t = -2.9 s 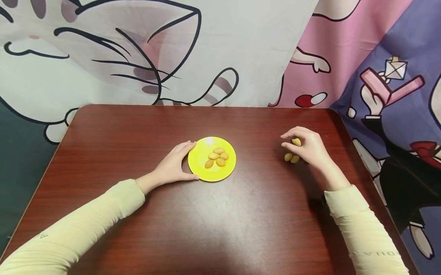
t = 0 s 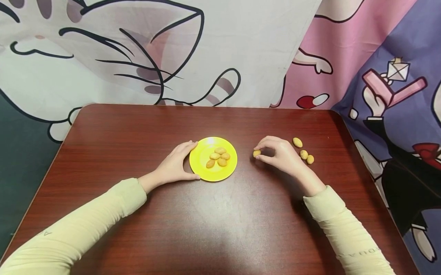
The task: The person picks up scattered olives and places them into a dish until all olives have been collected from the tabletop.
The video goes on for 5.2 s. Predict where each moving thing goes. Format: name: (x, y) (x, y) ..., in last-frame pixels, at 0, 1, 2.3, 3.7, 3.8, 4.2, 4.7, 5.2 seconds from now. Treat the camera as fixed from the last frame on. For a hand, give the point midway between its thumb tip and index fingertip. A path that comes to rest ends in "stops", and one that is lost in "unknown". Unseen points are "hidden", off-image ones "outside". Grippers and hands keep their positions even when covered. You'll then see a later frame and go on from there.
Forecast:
yellow olive: (257, 154) (224, 162) (216, 168) stops
right hand: (255, 155) (221, 164) (213, 169) (263, 137) (269, 136) (285, 136) (295, 139) (299, 143)

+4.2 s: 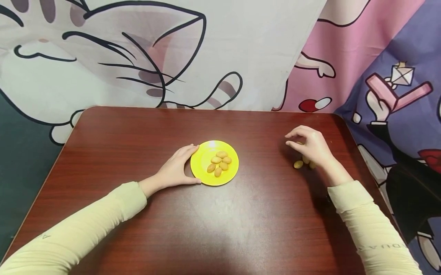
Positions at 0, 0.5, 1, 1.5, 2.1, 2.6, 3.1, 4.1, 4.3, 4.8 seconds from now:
yellow olive: (299, 146) (299, 146) (300, 146) (300, 146) (297, 144) (283, 141) (263, 138) (226, 143) (222, 146) (217, 149)
right hand: (287, 140) (297, 143) (301, 146) (301, 147) (298, 144) (283, 141) (261, 137) (226, 143) (222, 145) (215, 148)

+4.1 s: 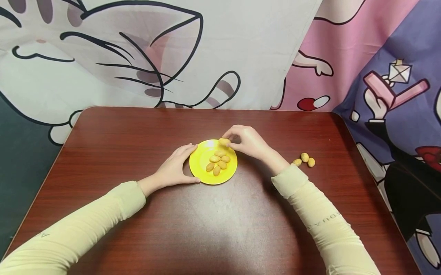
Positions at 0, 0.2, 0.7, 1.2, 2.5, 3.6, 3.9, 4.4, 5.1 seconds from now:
yellow olive: (225, 142) (221, 145) (215, 148) stops
right hand: (225, 142) (221, 145) (213, 147) (213, 148) (255, 138) (294, 151) (297, 155) (295, 160) (292, 162)

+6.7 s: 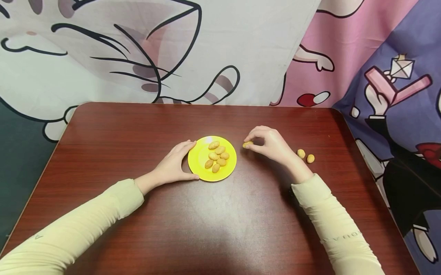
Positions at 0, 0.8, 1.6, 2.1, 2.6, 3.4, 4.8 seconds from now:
yellow olive: (247, 144) (219, 143) (206, 151) stops
right hand: (244, 145) (215, 144) (201, 151) (201, 153) (201, 152) (219, 139) (295, 140)

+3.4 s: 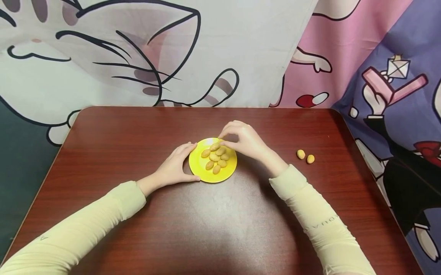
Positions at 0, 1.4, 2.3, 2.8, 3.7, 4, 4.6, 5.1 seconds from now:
yellow olive: (301, 154) (301, 154) (301, 154) (301, 154) (300, 152) (295, 151) (278, 148) (263, 148)
right hand: (220, 141) (295, 141) (302, 152) (300, 154) (299, 153) (295, 150) (277, 148) (262, 148)

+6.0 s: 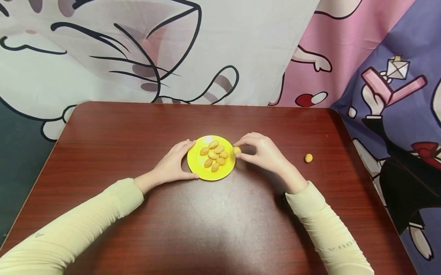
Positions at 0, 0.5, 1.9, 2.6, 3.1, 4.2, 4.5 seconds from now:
yellow olive: (237, 151) (223, 154) (199, 162) stops
right hand: (235, 152) (221, 155) (198, 162) (197, 162) (205, 155) (255, 144) (269, 144)

